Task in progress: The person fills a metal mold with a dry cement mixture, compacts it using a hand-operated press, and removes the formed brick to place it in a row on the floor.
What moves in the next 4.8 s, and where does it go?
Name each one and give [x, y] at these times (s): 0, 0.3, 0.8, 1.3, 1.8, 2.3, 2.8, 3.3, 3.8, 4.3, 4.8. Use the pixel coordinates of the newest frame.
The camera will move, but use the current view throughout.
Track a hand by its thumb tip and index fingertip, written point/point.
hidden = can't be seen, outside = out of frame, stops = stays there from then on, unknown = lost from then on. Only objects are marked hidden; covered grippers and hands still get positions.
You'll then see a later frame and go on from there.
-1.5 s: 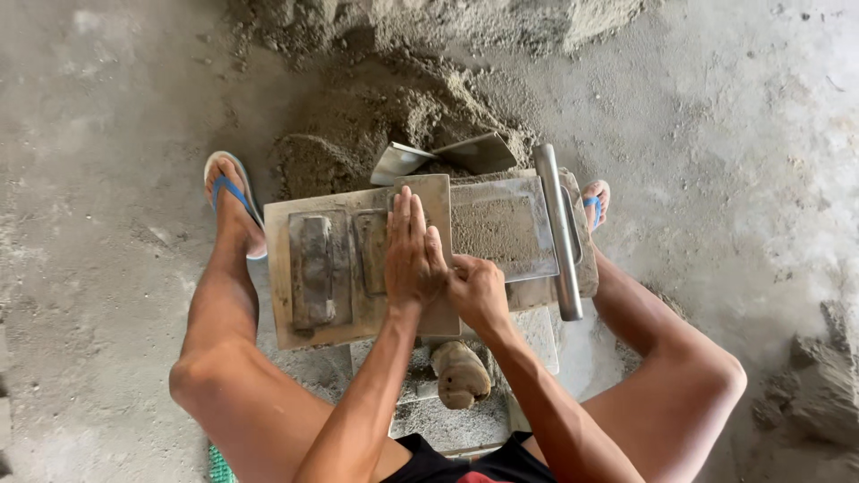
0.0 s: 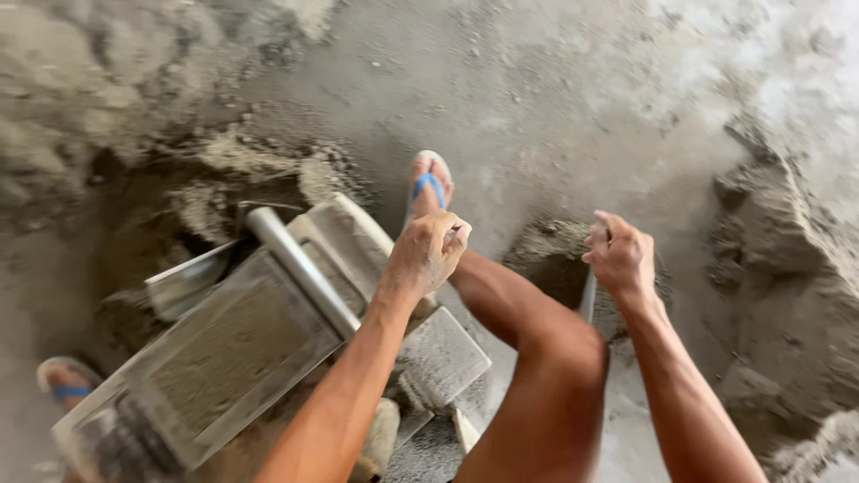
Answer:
metal press lid with raised grip: [114, 443] [114, 443] [114, 443] outside [227, 355] [233, 351] [223, 362] [212, 382] [203, 383] stops
shiny steel rod: [306, 275] [306, 275] [306, 275] [306, 275] [312, 300] [315, 302] [290, 338] [208, 410] [245, 399] [237, 401] [279, 378]
left hand: [465, 237]/[465, 238] [325, 298]/[339, 294] outside outside [231, 388]/[202, 360] [249, 381]/[218, 353] [251, 376]/[214, 326] [211, 452]/[148, 393] [208, 446]/[149, 392] [205, 455]/[144, 397] [205, 455]/[147, 400]
right hand: [598, 235]/[596, 219] [371, 305]/[369, 292] outside/[107, 480] [321, 320]/[354, 289] [330, 306]/[347, 299] [327, 310]/[343, 294] [232, 353]/[266, 345] [105, 469]/[171, 456] [158, 426]/[195, 446] [136, 472]/[184, 465] [192, 425]/[234, 434]

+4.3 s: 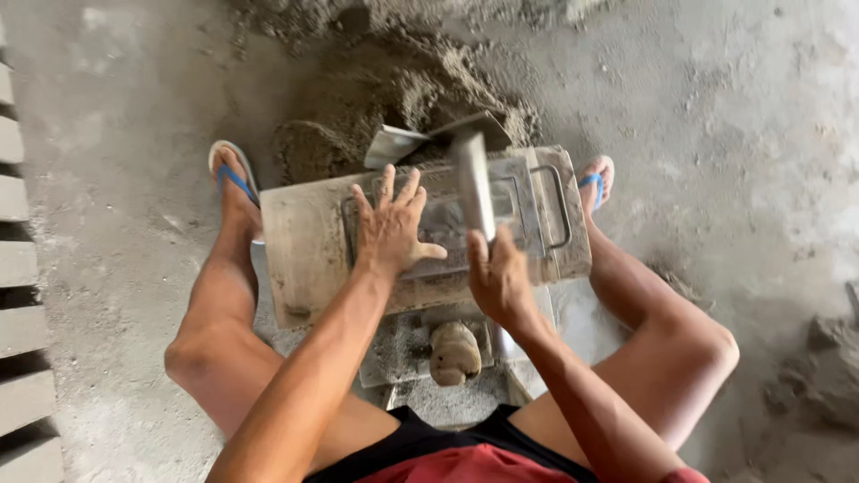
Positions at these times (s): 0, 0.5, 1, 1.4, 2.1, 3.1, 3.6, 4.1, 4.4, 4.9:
rectangular metal brick mold with handles: [450, 221] [450, 221] [450, 221] [450, 221] [450, 221] [474, 277] [455, 216] [484, 381] [466, 331] [450, 334]
metal press lid with raised grip: [450, 217] [455, 218] [456, 220] [463, 218] [463, 213] [475, 276] [455, 215] [485, 388] [479, 376] [479, 376]
shiny steel rod: [486, 241] [491, 248] [499, 240] [484, 261] [599, 238] [563, 217] stops
freshly molded cement brick: hidden hidden hidden hidden hidden hidden hidden [481, 340] [472, 361] [472, 361]
left hand: [448, 264]/[423, 200] [444, 265]/[424, 203] [444, 260]/[421, 201] [441, 252]/[425, 203] [357, 185]/[345, 191] [367, 254]/[374, 272] [385, 141]/[379, 157] [375, 348]/[382, 370] [384, 343]/[386, 341] [371, 332]/[377, 355]
right hand: [473, 238]/[475, 256] [487, 234]/[481, 262] [492, 233]/[494, 263] [473, 235]/[473, 267] [594, 201]/[582, 240] [551, 207]/[547, 204] [565, 215]/[557, 213] [596, 334]/[582, 362] [548, 310]/[535, 322] [568, 309]/[556, 302]

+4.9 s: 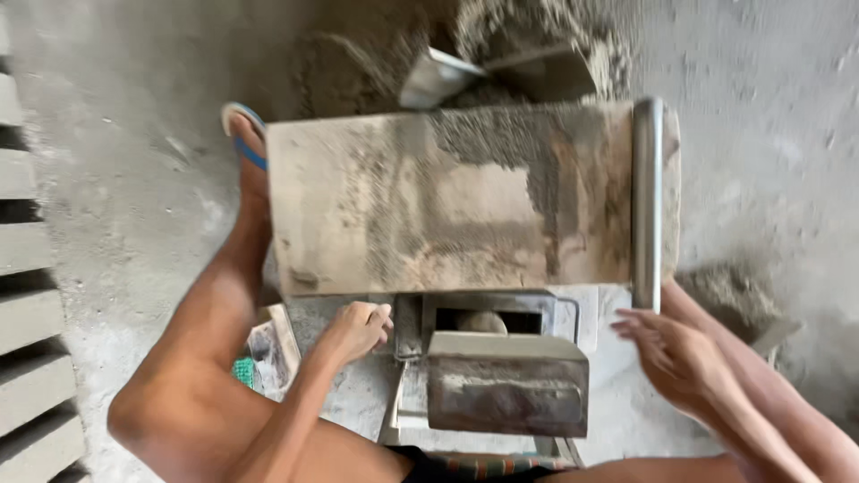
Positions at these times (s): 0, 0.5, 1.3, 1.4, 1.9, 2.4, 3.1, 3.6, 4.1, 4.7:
metal press lid with raised grip: [507, 397] [507, 397] [507, 397] [507, 397] [507, 397] [507, 377] [493, 344] [327, 215] [327, 207] [327, 207]
left hand: [387, 316]/[390, 341] [261, 137]/[267, 120] [209, 122]/[212, 99] [226, 112]/[240, 97] [444, 248]/[442, 249] [531, 468]/[534, 407] [506, 405]/[493, 353] [355, 226]/[311, 217] [381, 281]/[393, 285] [406, 326]/[433, 331]
right hand: [637, 336]/[619, 321] [346, 307]/[311, 278] [275, 290]/[250, 267] [283, 293]/[248, 283] [517, 239]/[506, 185] [613, 475]/[619, 413] [573, 426]/[577, 361] [346, 192]/[325, 145] [602, 313]/[591, 277] [592, 356]/[559, 353]

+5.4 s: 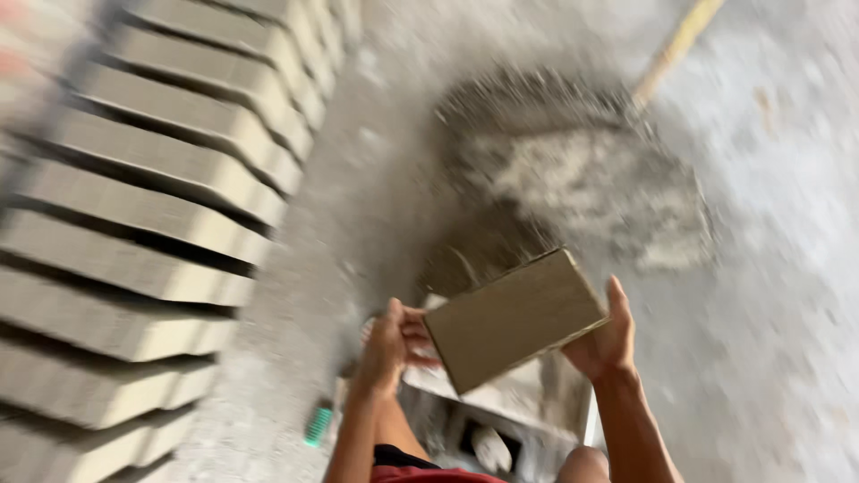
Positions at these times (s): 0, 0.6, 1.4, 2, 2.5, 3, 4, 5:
freshly molded cement brick: [514, 319] [38, 258] outside outside outside outside outside hidden
left hand: [396, 306]/[436, 323] outside/[82, 337] outside outside outside outside outside [317, 479]/[325, 468]
right hand: [612, 286]/[558, 284] [31, 176]/[60, 215] outside outside outside outside outside outside

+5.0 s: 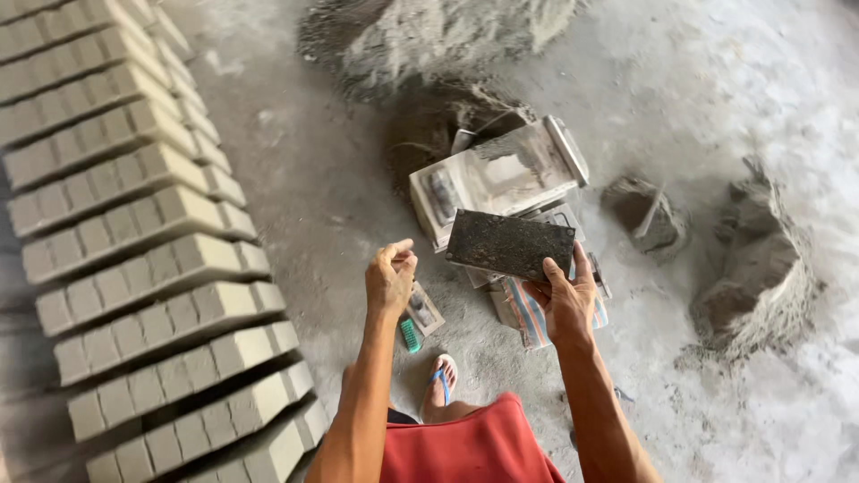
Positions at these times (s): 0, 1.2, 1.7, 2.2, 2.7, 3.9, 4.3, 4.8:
rectangular metal brick mold with handles: [537, 228] [537, 228] [537, 228] [537, 228] [537, 228] [539, 242] [521, 180] [512, 175]
dark rectangular base plate: [510, 246] [550, 115] [525, 184] [509, 171] stops
left hand: [409, 263]/[409, 259] [540, 94]/[517, 104] [529, 182]/[498, 182] [513, 168]/[483, 167] [516, 172]/[484, 171] [491, 242]/[492, 252] [474, 189]/[480, 195] [461, 164]/[460, 172]
right hand: [548, 271]/[575, 254] [587, 90]/[590, 95] [546, 169]/[551, 161] [532, 155]/[533, 143] [535, 160]/[538, 147] [582, 205]/[582, 216] [571, 144]/[567, 153] [558, 135]/[557, 145]

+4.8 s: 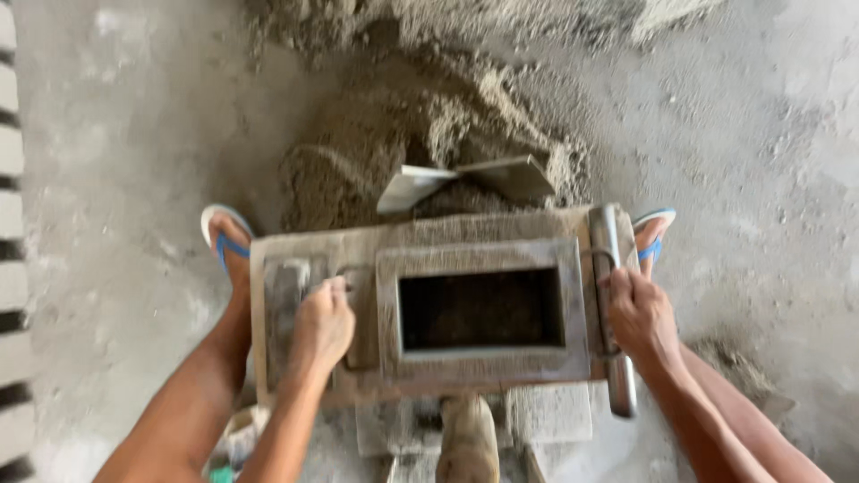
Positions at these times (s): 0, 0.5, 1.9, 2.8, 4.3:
pale rectangular scooping plate: [413, 188] [408, 185] [375, 169] [387, 114] [413, 154]
gray rectangular scooping plate: [506, 178] [515, 167] [479, 161] [560, 117] [551, 194]
scoop of cement mixture: hidden hidden [428, 190] [475, 162] [471, 306]
left hand: [335, 281]/[339, 288] [429, 182]/[426, 189] [379, 184]/[377, 195] [395, 154]/[395, 153] [414, 187]/[413, 166]
right hand: [619, 273]/[607, 291] [492, 171]/[488, 168] [475, 167]/[474, 184] [552, 149]/[540, 151] [581, 211]/[579, 217]

